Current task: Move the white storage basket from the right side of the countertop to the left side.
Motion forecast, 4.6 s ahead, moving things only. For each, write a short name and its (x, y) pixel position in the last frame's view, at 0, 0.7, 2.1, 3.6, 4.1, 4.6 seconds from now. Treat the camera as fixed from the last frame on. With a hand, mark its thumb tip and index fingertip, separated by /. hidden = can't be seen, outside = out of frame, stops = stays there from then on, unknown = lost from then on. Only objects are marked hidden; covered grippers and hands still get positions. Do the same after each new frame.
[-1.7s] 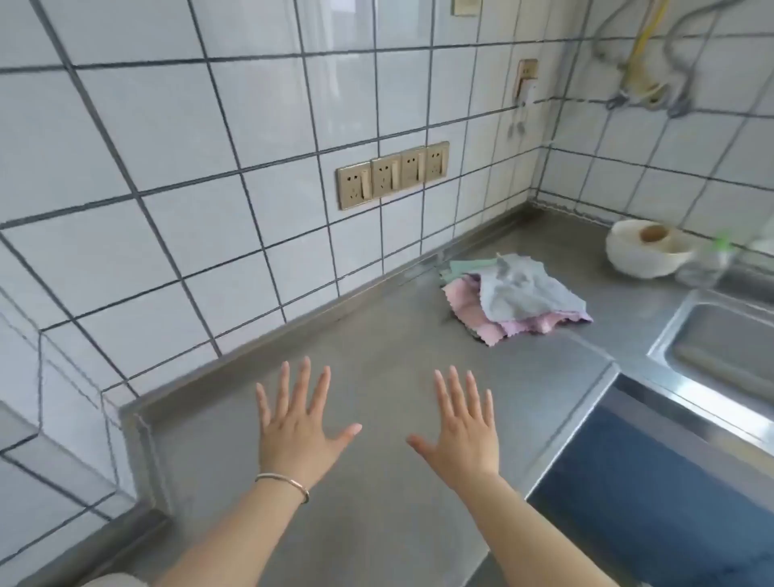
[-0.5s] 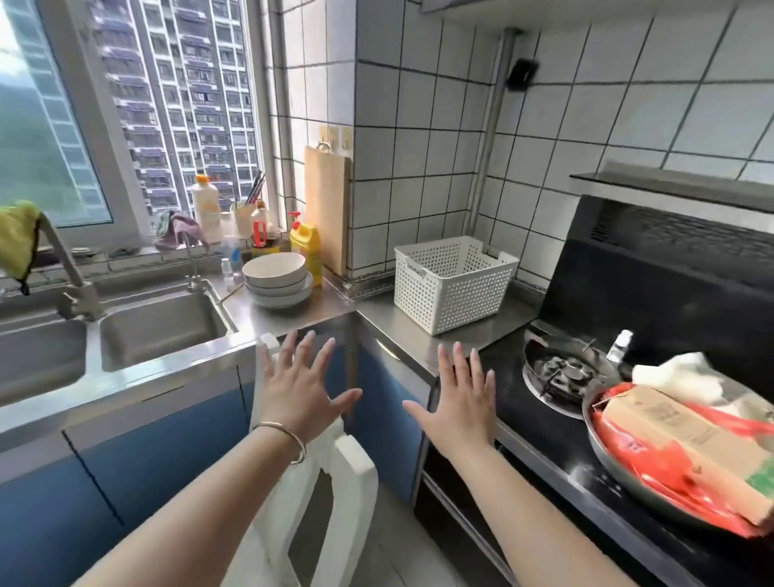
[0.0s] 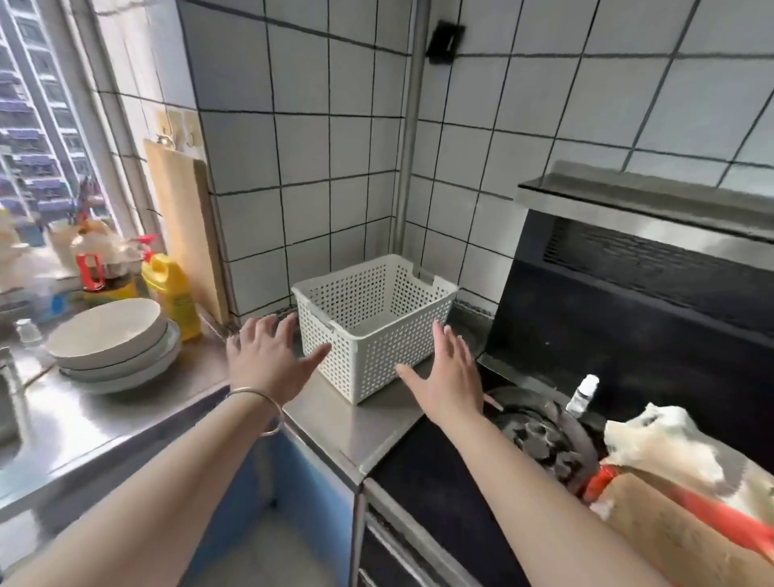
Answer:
white perforated storage basket: (374, 324) (374, 321) outside hidden hidden hidden
left hand: (330, 340)/(293, 307) (324, 302)/(298, 297) unknown
right hand: (398, 358)/(440, 313) (422, 260)/(423, 255) outside unknown

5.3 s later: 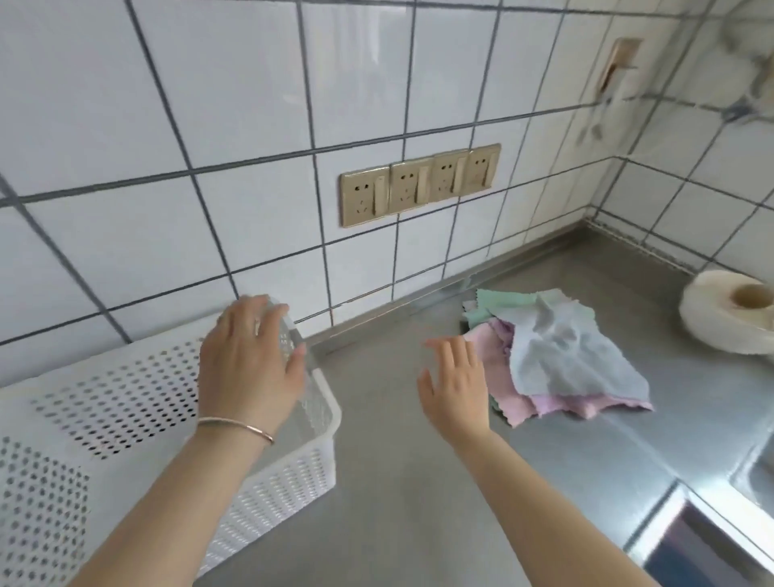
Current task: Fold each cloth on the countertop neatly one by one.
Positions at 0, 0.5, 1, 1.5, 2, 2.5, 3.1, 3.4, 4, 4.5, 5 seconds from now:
purple and grey cloth: (566, 351) (569, 349) (569, 346) (569, 315) (468, 315) (473, 485) (509, 547) (493, 526) (482, 517) (477, 518) (479, 510)
left hand: (293, 350)/(276, 318) (548, 418)/(550, 383) (545, 379)/(547, 382) (563, 305)/(552, 313) (406, 252)/(400, 255) outside outside (403, 532)/(414, 535) (398, 515)/(405, 517) (386, 520)/(394, 529) (413, 516)/(393, 493)
right hand: (428, 371)/(427, 346) (588, 421)/(576, 389) (590, 401)/(586, 388) (626, 339)/(616, 329) (573, 242)/(576, 254) (581, 486)/(581, 497) (600, 536)/(631, 532) (552, 466)/(562, 477) (524, 445)/(533, 456) (514, 441)/(535, 455) (534, 452)/(540, 448)

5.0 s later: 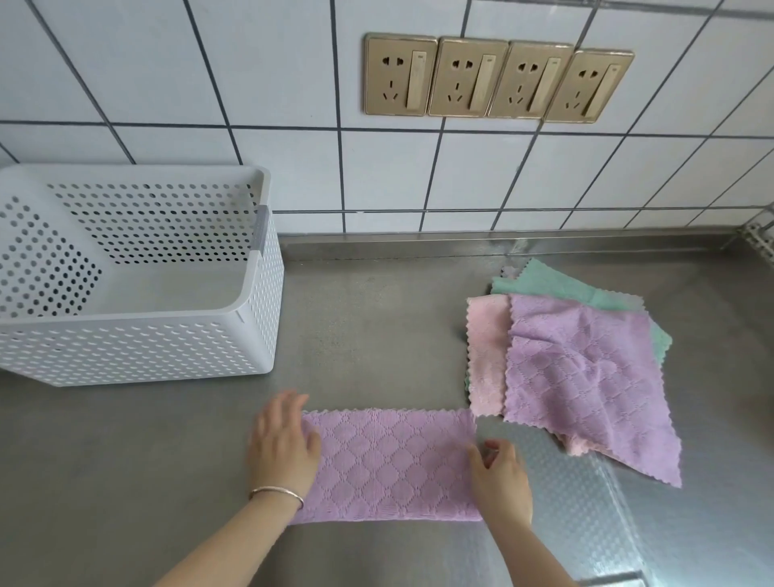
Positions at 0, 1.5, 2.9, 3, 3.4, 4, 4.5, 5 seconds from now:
purple and grey cloth: (385, 465) (341, 461) (325, 459) (324, 450) (343, 339) (340, 308) stops
purple and grey cloth: (589, 379) (589, 379) (589, 379) (589, 379) (589, 379) (589, 379) (611, 365) (636, 354)
left hand: (312, 434)/(305, 405) (319, 423)/(311, 439) (304, 461)/(290, 420) (316, 463)/(301, 421) (343, 346)/(332, 339) (417, 344)/(409, 330) (522, 427)/(528, 413) (555, 350)/(551, 348)
right hand: (471, 446)/(486, 446) (370, 520)/(357, 446) (328, 557)/(324, 478) (320, 537)/(324, 453) (340, 388)/(341, 347) (461, 385)/(458, 350) (562, 423)/(559, 420) (630, 419)/(613, 407)

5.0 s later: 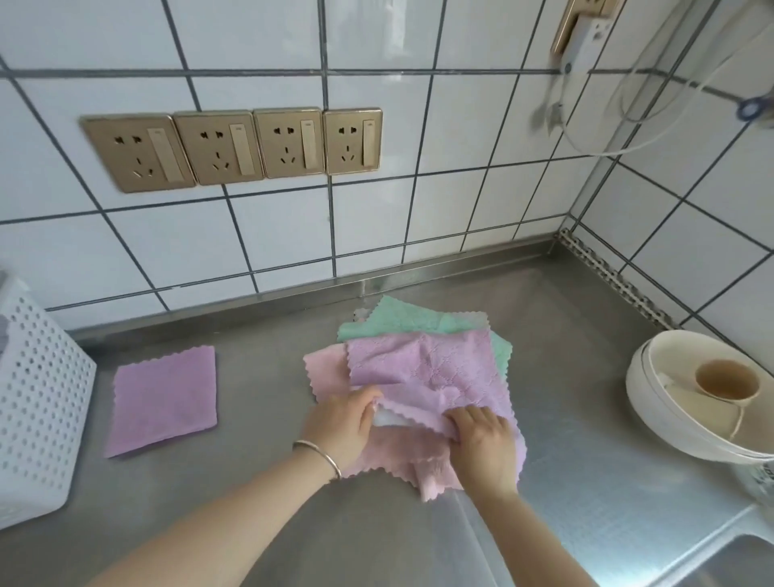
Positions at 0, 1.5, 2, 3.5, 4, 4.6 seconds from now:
purple and grey cloth: (433, 387) outside outside outside outside outside
left hand: (370, 398)/(377, 393) outside outside outside outside outside
right hand: (463, 446)/(448, 437) outside (316, 553)/(320, 586) outside outside outside

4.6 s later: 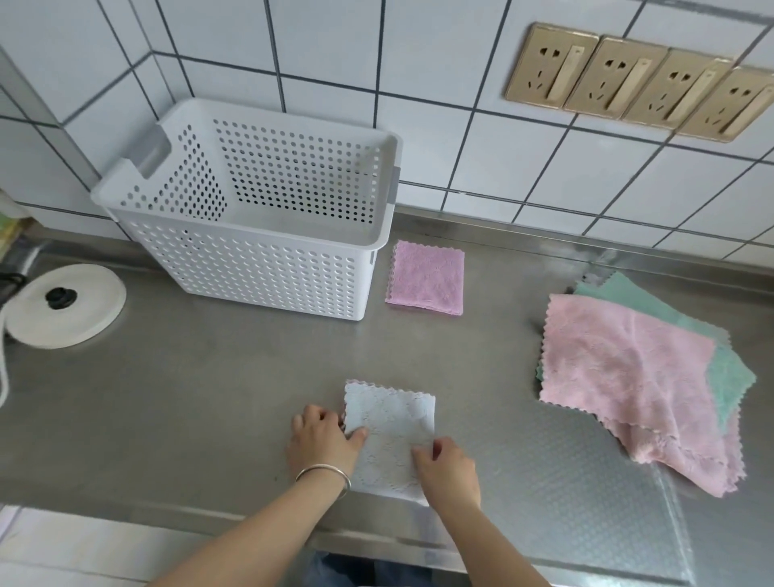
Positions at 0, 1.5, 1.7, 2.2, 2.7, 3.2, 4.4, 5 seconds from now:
purple and grey cloth: (387, 438) (264, 361) stops
pink and green cloth: (629, 369) (638, 368) (640, 364) (660, 334) (571, 275) (477, 364) (446, 400) (457, 399)
left hand: (362, 423)/(338, 427) (567, 410)/(574, 395) (543, 415)/(561, 393) (617, 311)/(593, 311) (515, 161)/(507, 155) (372, 376)/(412, 381) (369, 341)/(361, 336) (410, 370)/(410, 345)
right hand: (421, 446)/(423, 454) (600, 437)/(608, 408) (619, 419)/(608, 407) (707, 381)/(692, 366) (746, 217)/(726, 243) (582, 421)/(579, 447) (531, 382)/(527, 394) (540, 388)/(545, 401)

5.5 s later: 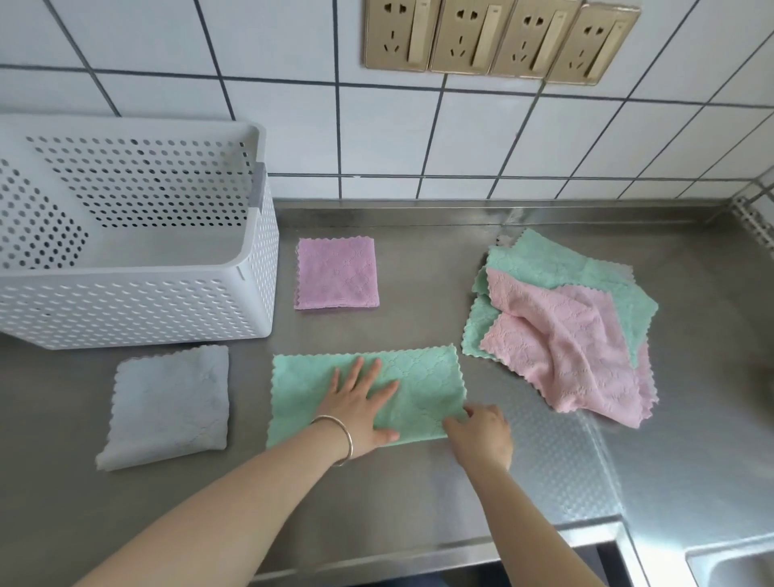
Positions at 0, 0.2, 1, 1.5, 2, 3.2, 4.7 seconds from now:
pink and green cloth: (366, 396) (352, 394) (320, 397) (324, 400) (342, 322) (339, 261) hidden
pink and green cloth: (566, 345) (566, 345) (566, 345) (566, 345) (566, 345) (568, 335) (403, 270)
left hand: (397, 426)/(396, 374) (408, 354)/(397, 383) (291, 381)/(286, 374) (296, 386)/(270, 390) (300, 305)/(295, 315) (416, 296)/(418, 270) (280, 170)/(285, 169)
right hand: (453, 422)/(461, 413) (404, 422)/(404, 404) (324, 471)/(327, 415) (355, 391)/(375, 381) (364, 302)/(374, 311) (510, 369)/(514, 361) (539, 204)/(541, 208)

